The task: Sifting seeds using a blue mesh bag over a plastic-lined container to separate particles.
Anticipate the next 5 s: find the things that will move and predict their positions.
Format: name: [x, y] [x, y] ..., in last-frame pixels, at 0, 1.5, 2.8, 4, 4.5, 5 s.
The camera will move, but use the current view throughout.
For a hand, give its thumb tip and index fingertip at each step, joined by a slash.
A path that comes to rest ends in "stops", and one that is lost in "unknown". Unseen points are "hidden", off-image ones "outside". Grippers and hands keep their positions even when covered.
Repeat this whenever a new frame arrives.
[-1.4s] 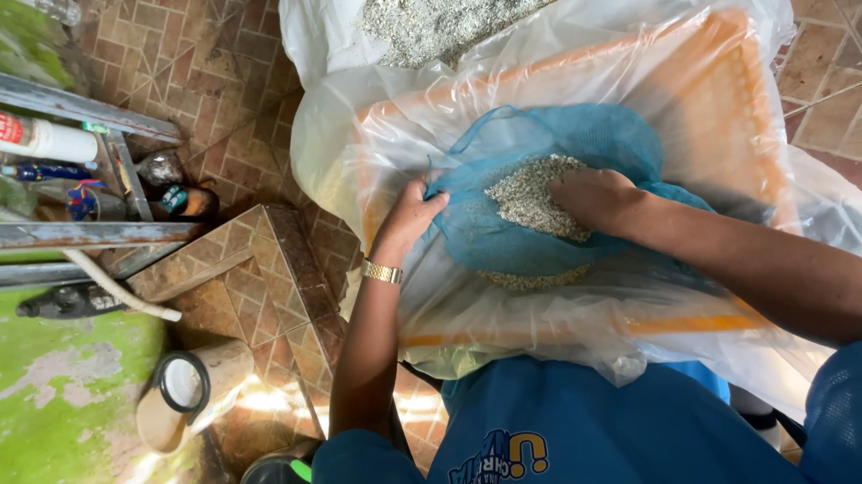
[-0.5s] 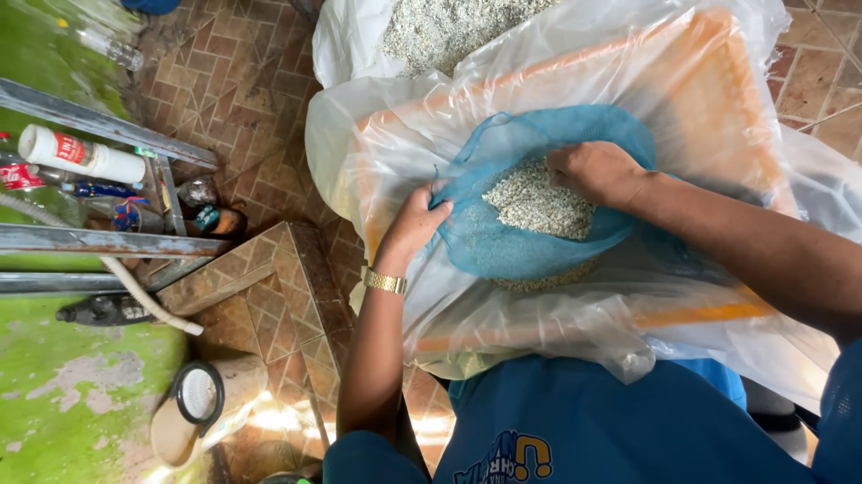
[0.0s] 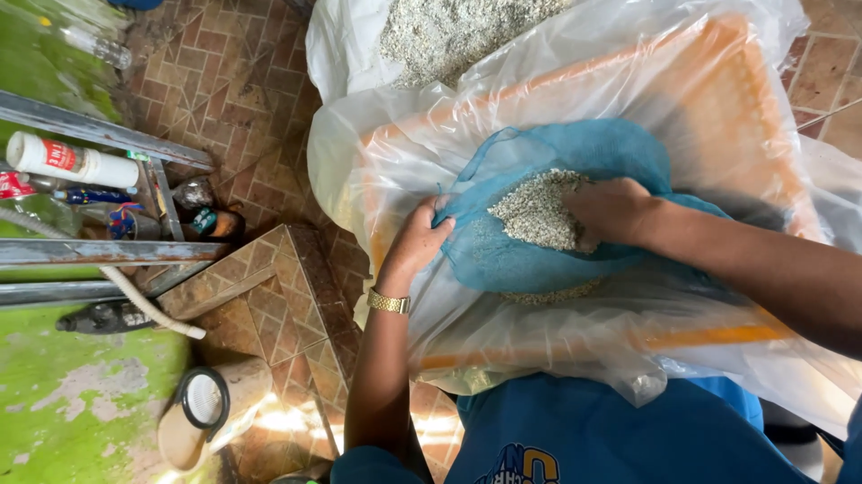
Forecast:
blue mesh bag with seeds: [552, 206] [547, 202] [543, 204] [542, 195] [528, 177] [513, 146]
left hand: [465, 218]/[456, 200] [461, 217]/[458, 196] [456, 216]/[457, 195] [466, 245]/[450, 194] [445, 205]/[448, 194] [432, 193]/[431, 186]
right hand: [559, 204]/[579, 178] [551, 208]/[557, 204] [551, 195]/[580, 186] [640, 217]/[595, 152] [635, 152]/[607, 100] [601, 113]/[588, 91]

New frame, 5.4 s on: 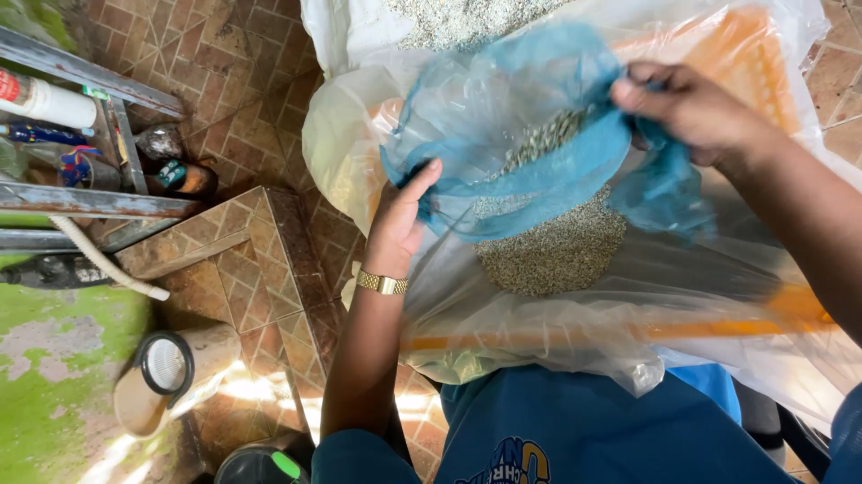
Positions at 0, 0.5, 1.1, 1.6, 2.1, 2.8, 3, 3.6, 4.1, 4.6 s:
blue mesh bag with seeds: [519, 137] [517, 171] [532, 155] [529, 152] [523, 156] [522, 163] [523, 164] [527, 160] [527, 166] [529, 166]
left hand: [438, 165]/[436, 154] [439, 167]/[453, 141] [451, 178]/[457, 164] [441, 171]/[445, 157] [435, 168]/[438, 150] [437, 172]/[435, 155] [437, 171]/[434, 153] [437, 172]/[438, 152] [435, 172]/[431, 155] [440, 175]/[439, 158]
right hand: [615, 92]/[619, 106] [589, 137]/[587, 135] [610, 104]/[602, 111] [621, 115]/[594, 111] [608, 121]/[612, 125] [616, 141]/[611, 144] [614, 140]/[607, 142] [619, 141]/[610, 138] [619, 145]/[609, 143] [629, 147]/[622, 147]

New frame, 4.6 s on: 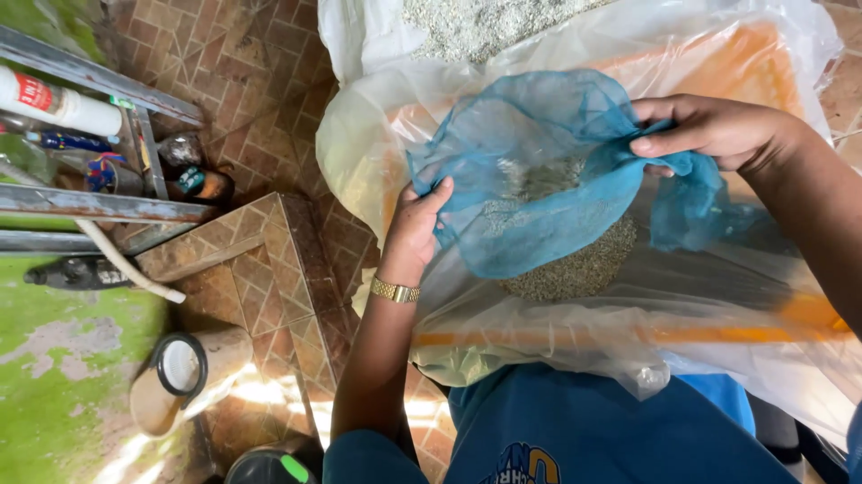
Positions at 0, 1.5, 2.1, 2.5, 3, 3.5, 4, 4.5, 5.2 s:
left hand: [450, 179]/[449, 162] [449, 179]/[451, 159] [456, 178]/[463, 179] [459, 177]/[470, 172] stops
right hand: [639, 155]/[632, 154] [630, 164]/[605, 138] [628, 140]/[610, 132] [633, 144]/[618, 145] [643, 147]/[627, 145] [644, 150]/[630, 146] [632, 150]/[615, 145] [630, 156]/[615, 156] [648, 163]/[610, 152]

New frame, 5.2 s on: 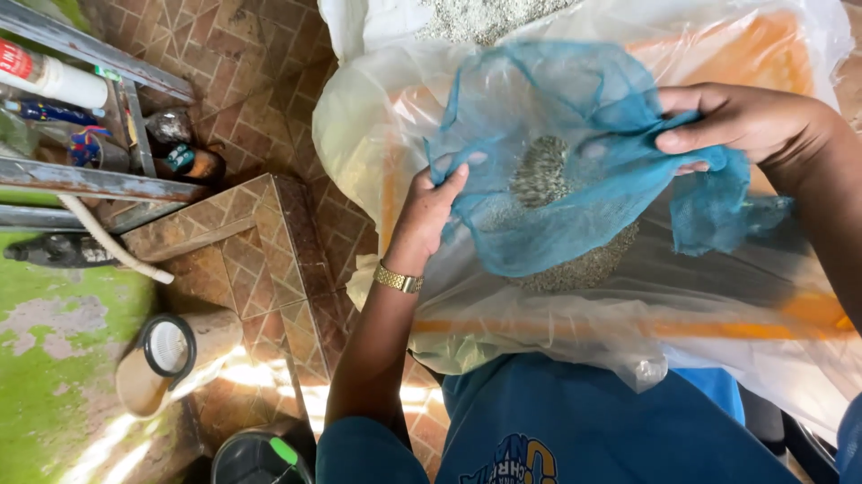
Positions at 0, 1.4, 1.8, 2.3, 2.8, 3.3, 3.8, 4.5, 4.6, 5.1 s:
blue mesh bag with seeds: [563, 161] [564, 158] [549, 155] [562, 160] [561, 160] [559, 161] [564, 160] [566, 147] [564, 140] [562, 147]
left hand: [466, 165]/[480, 155] [485, 194]/[490, 184] [458, 174]/[460, 150] [471, 175]/[481, 160] [472, 179]/[480, 160] [473, 179]/[486, 163] [474, 181]/[484, 156] stops
right hand: [662, 150]/[623, 138] [651, 138]/[621, 126] [638, 152]/[621, 155] [668, 135]/[641, 132] [653, 132]/[642, 134] [648, 136]/[634, 141] [657, 129]/[629, 124] [672, 119]/[638, 106] [670, 119]/[646, 115] [657, 123]/[656, 128]

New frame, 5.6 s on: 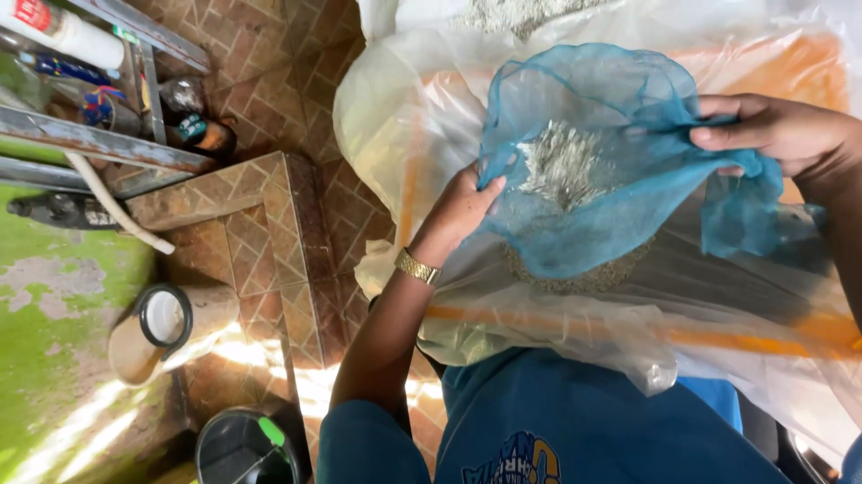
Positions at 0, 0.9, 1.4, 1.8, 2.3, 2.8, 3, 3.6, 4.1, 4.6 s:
blue mesh bag with seeds: [598, 159] [595, 155] [599, 151] [598, 150] [598, 167] [581, 143] [573, 160] [596, 146] [575, 170] [602, 156]
left hand: [503, 178]/[515, 160] [501, 177]/[512, 157] [506, 177]/[517, 154] [505, 183]/[520, 161] [492, 198]/[515, 189] [482, 162]/[494, 145] [501, 174]/[524, 152] [487, 195]/[509, 188] [514, 183]/[543, 164] [496, 193]/[522, 186]
right hand: [694, 143]/[665, 136] [686, 145]/[669, 140] [698, 138]/[656, 117] [698, 126]/[657, 105] [684, 145]/[672, 151] [678, 147]/[664, 147] [668, 158]/[654, 155] [708, 137]/[670, 120] [655, 163]/[638, 162] [708, 140]/[663, 115]

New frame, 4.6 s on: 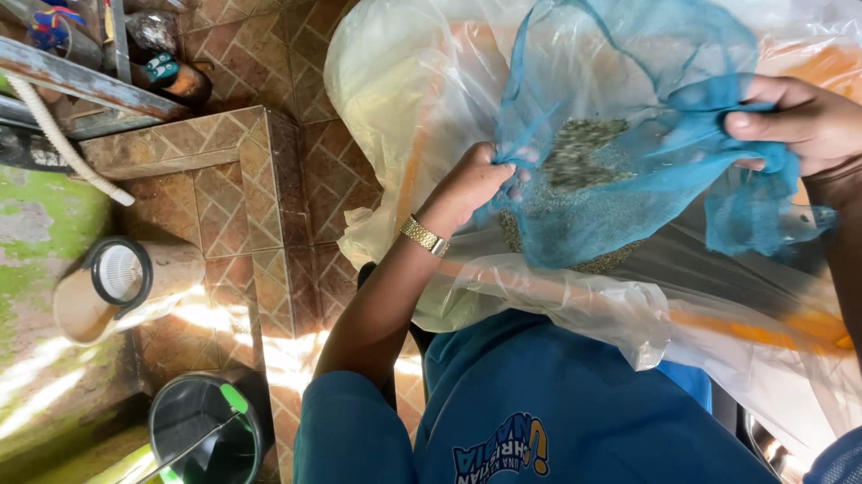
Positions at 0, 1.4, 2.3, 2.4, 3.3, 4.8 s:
blue mesh bag with seeds: [622, 137] [598, 153] [592, 156] [589, 158] [591, 129] [581, 130]
left hand: [508, 166]/[535, 162] [533, 153]/[563, 133] [529, 151]/[555, 130] [532, 144]/[555, 114] [515, 132]/[537, 101] [503, 133]/[515, 118]
right hand: [730, 131]/[687, 101] [670, 150]/[683, 159] [662, 155]/[677, 164] [661, 156]/[682, 163] [683, 129]/[672, 120] [679, 146]/[665, 144]

